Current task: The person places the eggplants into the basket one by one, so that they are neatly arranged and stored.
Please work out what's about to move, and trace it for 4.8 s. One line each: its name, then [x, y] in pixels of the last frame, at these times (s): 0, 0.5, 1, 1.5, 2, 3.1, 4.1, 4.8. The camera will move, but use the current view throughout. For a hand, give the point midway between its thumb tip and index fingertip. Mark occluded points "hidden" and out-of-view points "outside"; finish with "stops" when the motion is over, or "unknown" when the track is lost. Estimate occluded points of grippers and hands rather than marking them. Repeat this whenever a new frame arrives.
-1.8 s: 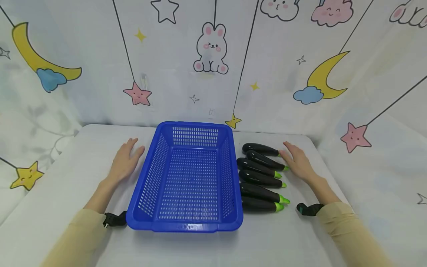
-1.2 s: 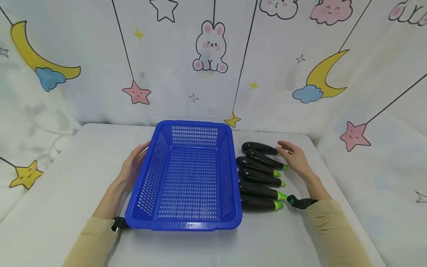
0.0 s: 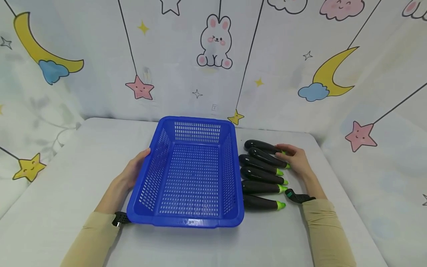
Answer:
dark eggplant with green stem: [262, 146] [263, 146] [264, 146] [265, 144] [269, 144] [269, 134] [257, 131] [230, 128]
right hand: [279, 150] [279, 150] [280, 149] [282, 148] [286, 145] [289, 137] [278, 133] [251, 126]

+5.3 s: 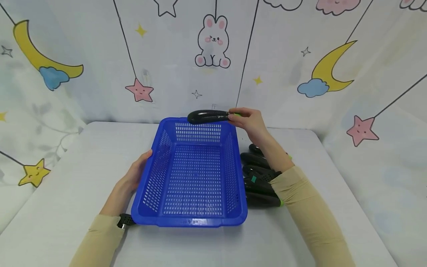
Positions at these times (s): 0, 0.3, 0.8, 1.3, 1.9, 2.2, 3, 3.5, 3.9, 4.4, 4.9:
dark eggplant with green stem: [209, 116] [201, 112] [192, 121] [192, 132] [194, 139] [194, 142] [195, 144] stops
right hand: [232, 113] [222, 110] [210, 118] [208, 129] [208, 136] [209, 140] [212, 142] [212, 143] [211, 142] [209, 141] [205, 135]

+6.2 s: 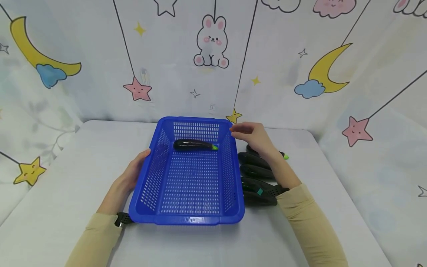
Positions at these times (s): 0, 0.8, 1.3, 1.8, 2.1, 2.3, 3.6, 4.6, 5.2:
dark eggplant with green stem: [256, 150] [256, 150] [256, 150] [256, 150] [267, 150] [266, 151] [267, 152] [267, 150] [270, 146]
right hand: [233, 131] [268, 138] [281, 143] [282, 150] [282, 152] [282, 153] [281, 155] [282, 153] [285, 150]

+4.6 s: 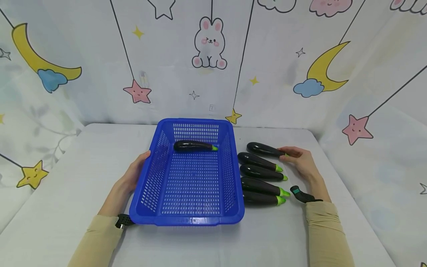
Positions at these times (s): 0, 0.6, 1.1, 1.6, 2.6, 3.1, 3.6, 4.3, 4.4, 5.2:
dark eggplant with green stem: [265, 150] [267, 145] [268, 142] [267, 141] [254, 137] [249, 137] [234, 136] [219, 134] [218, 134] [202, 124]
right hand: [282, 153] [285, 149] [286, 146] [285, 144] [275, 140] [269, 140] [254, 139] [237, 133] [236, 132] [222, 123]

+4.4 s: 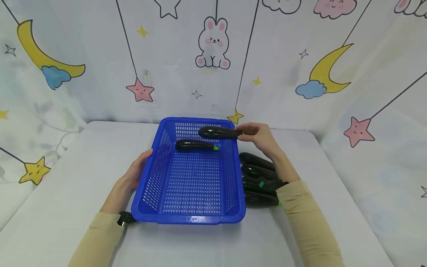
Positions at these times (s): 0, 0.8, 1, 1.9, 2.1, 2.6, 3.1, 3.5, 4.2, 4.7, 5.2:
dark eggplant with green stem: [220, 133] [205, 123] [200, 122] [189, 134] [188, 139] [189, 145] [190, 150] [190, 151] stops
right hand: [238, 132] [225, 123] [221, 122] [205, 133] [205, 137] [203, 142] [204, 147] [206, 150] stops

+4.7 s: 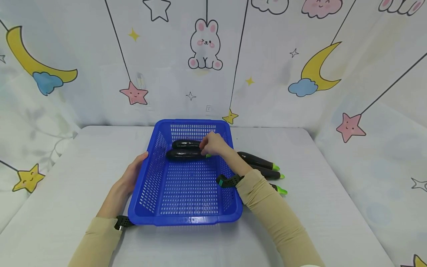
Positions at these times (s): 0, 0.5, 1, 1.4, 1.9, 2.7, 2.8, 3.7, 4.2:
right hand: [202, 151] [201, 151] [201, 142] [208, 137] [224, 131] [255, 145] [258, 145] [272, 160] [272, 162]

